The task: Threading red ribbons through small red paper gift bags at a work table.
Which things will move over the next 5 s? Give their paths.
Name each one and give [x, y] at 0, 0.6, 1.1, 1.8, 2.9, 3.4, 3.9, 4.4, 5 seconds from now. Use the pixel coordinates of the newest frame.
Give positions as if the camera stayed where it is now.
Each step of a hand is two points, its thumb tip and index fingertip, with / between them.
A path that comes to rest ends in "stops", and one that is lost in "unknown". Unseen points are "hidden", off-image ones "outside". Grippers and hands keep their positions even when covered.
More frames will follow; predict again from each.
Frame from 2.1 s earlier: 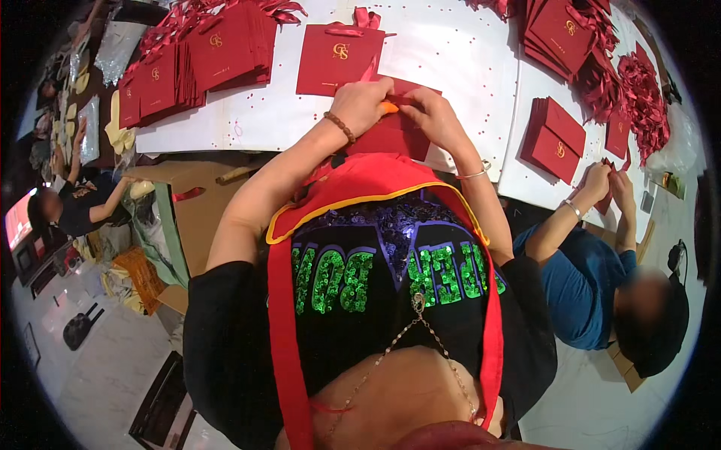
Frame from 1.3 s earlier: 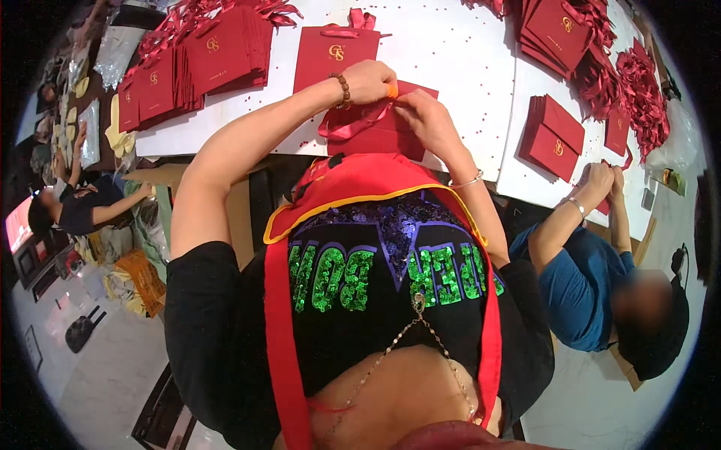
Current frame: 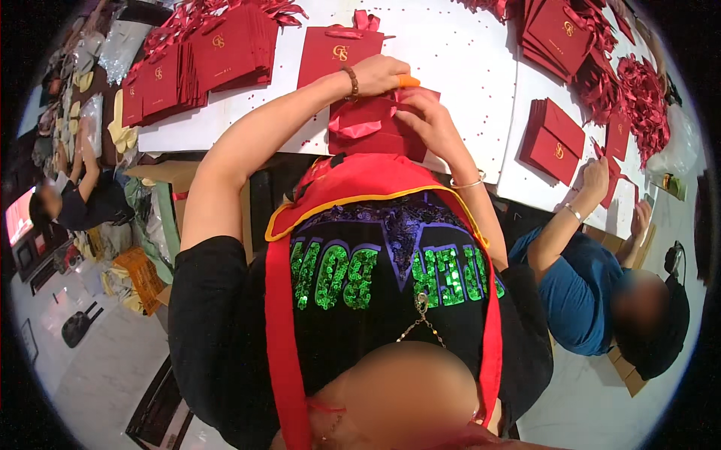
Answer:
red paper gift bag with gold logo: [377, 128] [377, 117] [408, 115] [401, 117] [401, 120] [395, 131] stops
red satin ribbon: [360, 126] [411, 60] [422, 56] [419, 58] [419, 61] [404, 68] [412, 69] stops
red satin ribbon: hidden hidden hidden outside [347, 1] [323, 66] [323, 76] stops
left hand: [412, 78]/[403, 80] [390, 84]/[407, 93] [395, 53]/[390, 55] [361, 26]/[358, 24] [356, 19]/[362, 17] [372, 99]/[373, 90] [385, 98]/[384, 94] [385, 98]/[384, 93] [390, 96]/[391, 82]
right hand: [403, 109]/[406, 101] [422, 108]/[423, 100] [438, 105]/[444, 96] [414, 108]/[424, 92] [404, 109]/[420, 85] [394, 108]/[399, 92] stops

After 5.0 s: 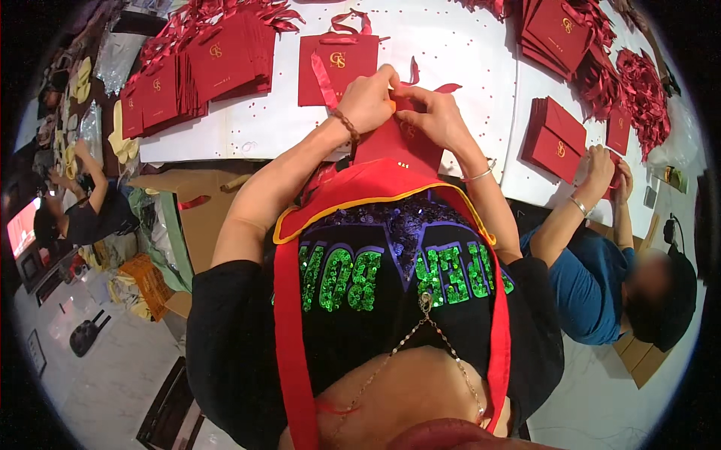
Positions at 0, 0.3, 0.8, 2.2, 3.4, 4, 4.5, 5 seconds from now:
red paper gift bag with gold logo: [400, 135] [399, 136] [391, 138] [387, 134] [397, 135] [391, 140] [385, 136] [381, 137]
red satin ribbon: [415, 72] [415, 75] [434, 87] [395, 75] [401, 72] [396, 75] stops
red satin ribbon: [324, 85] [323, 82] [339, 110] [363, 112] [345, 108] [343, 116] [378, 122] [369, 121]
left hand: [392, 99]/[393, 85] [387, 104]/[391, 88] [374, 98]/[371, 102] [379, 93]/[372, 92] [399, 108]/[407, 89] [398, 112]/[403, 100] [395, 91]/[393, 89] [397, 93]/[394, 96]
right hand: [401, 114]/[400, 94] [404, 112]/[403, 93] [392, 118]/[394, 102] [410, 118]/[414, 96] [415, 113]/[420, 106] [411, 113]/[412, 100] [409, 115]/[408, 103] [405, 114]/[405, 104]

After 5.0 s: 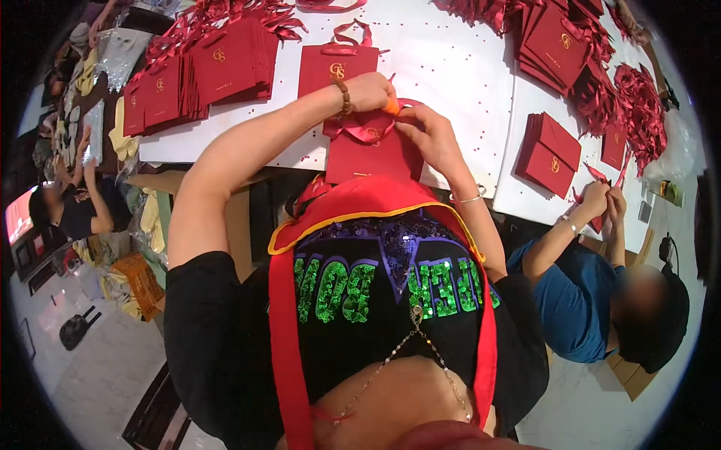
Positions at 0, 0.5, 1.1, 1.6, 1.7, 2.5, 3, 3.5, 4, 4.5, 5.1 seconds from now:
red paper gift bag with gold logo: [376, 148] [378, 145] [397, 144] [378, 148] [379, 147] [362, 143] [374, 125] [331, 83] [329, 65] stops
red paper gift bag with gold logo: hidden hidden hidden hidden hidden hidden [369, 171] [369, 171] [377, 142] [389, 140] [394, 139]
red satin ribbon: [392, 84] [390, 88] [395, 89] [365, 93] [364, 98] [372, 75] [370, 73] [364, 35] [379, 41] stops
red satin ribbon: [365, 133] [390, 113] [402, 129] [362, 157] [364, 157] [353, 93] [378, 89] [333, 39] [329, 29] stops
red satin ribbon: hidden hidden hidden hidden hidden hidden hidden hidden outside outside [355, 112]
left hand: [393, 106]/[390, 109] [376, 111]/[377, 95] [397, 164]/[391, 149] [370, 63]/[369, 79] [382, 66]/[383, 85] [371, 29]/[366, 37] [354, 109]/[346, 95] [315, 69]/[315, 46] [356, 9]/[350, 0] outside [320, 119]/[339, 102]
right hand: [400, 126]/[401, 117] [417, 127]/[417, 117] [421, 127]/[421, 118] [410, 131]/[409, 123] [409, 130]/[408, 123] [389, 137]/[405, 90] [398, 98]/[412, 89] [407, 86]/[412, 75] [380, 123]/[390, 105] [396, 122]/[406, 105] [397, 113]/[401, 103]

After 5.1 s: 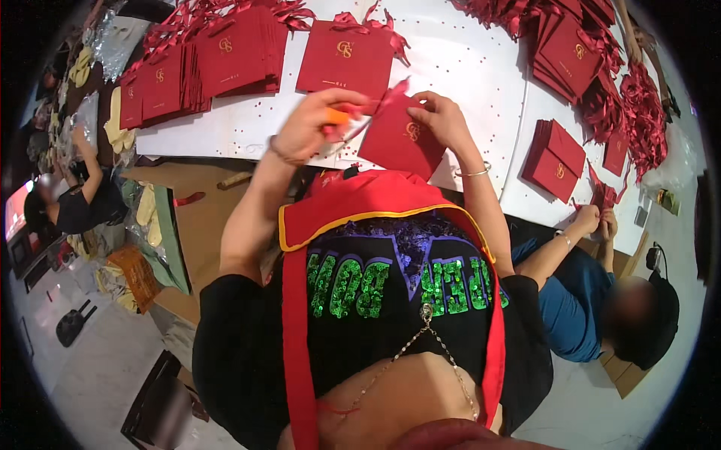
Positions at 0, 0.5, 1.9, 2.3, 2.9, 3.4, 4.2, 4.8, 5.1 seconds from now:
red paper gift bag with gold logo: [403, 137] [400, 144] [403, 145] [401, 147] [397, 147] [388, 148] [391, 147] [402, 138] [401, 138]
red satin ribbon: [372, 112] [310, 127] [312, 126] [312, 126] [308, 124] [328, 142] [327, 139] [359, 108] [344, 113]
left hand: [336, 118]/[355, 101] [381, 113]/[384, 108] [385, 114]/[387, 104] [386, 117]/[389, 101] [385, 121]/[387, 101] [384, 102]/[383, 101] [383, 118]/[381, 123] [332, 74]/[327, 71] [306, 124]/[303, 119]
right hand: [408, 112]/[412, 102] [400, 112]/[400, 105] [399, 115]/[398, 104] [397, 117]/[396, 105] [396, 121]/[396, 107] [395, 128]/[397, 116] [395, 133]/[396, 120] [409, 116]/[415, 101] [406, 116]/[413, 101]

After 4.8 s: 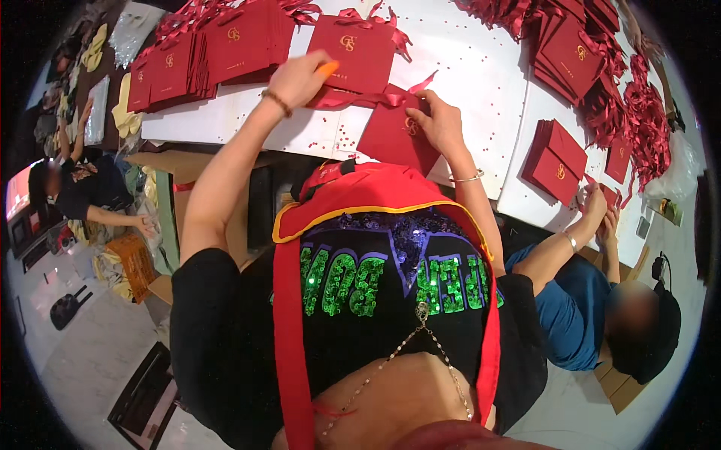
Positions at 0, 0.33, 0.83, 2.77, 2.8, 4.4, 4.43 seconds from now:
red satin ribbon: [358, 100] [344, 105] [354, 109] [362, 114] stops
left hand: [333, 66]/[329, 64] [306, 114]/[303, 109] [315, 104]/[317, 95] [414, 117]/[413, 111] [413, 116]/[413, 111] [412, 109]/[417, 102] [412, 110]/[417, 104]
right hand: [408, 110]/[415, 96] [405, 110]/[413, 95] [404, 109]/[414, 94] [422, 121]/[431, 113] stops

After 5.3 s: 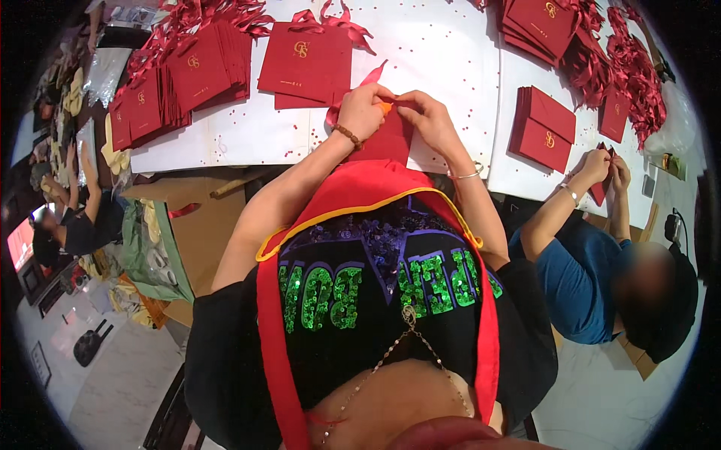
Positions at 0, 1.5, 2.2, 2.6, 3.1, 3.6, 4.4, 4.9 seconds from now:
red paper gift bag with gold logo: [381, 134] [379, 135] [378, 137] [365, 132] [365, 131] [366, 131] [414, 115] [410, 117]
red satin ribbon: [333, 115] [338, 111] [324, 111] [344, 131] [358, 128] [368, 121] [420, 61] [413, 68]
left hand: [382, 104]/[390, 98] [386, 104]/[390, 89] [393, 103]/[386, 93] [383, 96]/[381, 100] [392, 63]/[380, 68] [407, 60]/[401, 63] [390, 65]/[383, 44] outside
right hand: [401, 110]/[398, 101] [400, 109]/[394, 98] [400, 113]/[395, 100] [397, 114]/[393, 102] [397, 118]/[394, 108] [398, 121]/[396, 109] [474, 93]/[471, 88] [455, 102]/[454, 100]

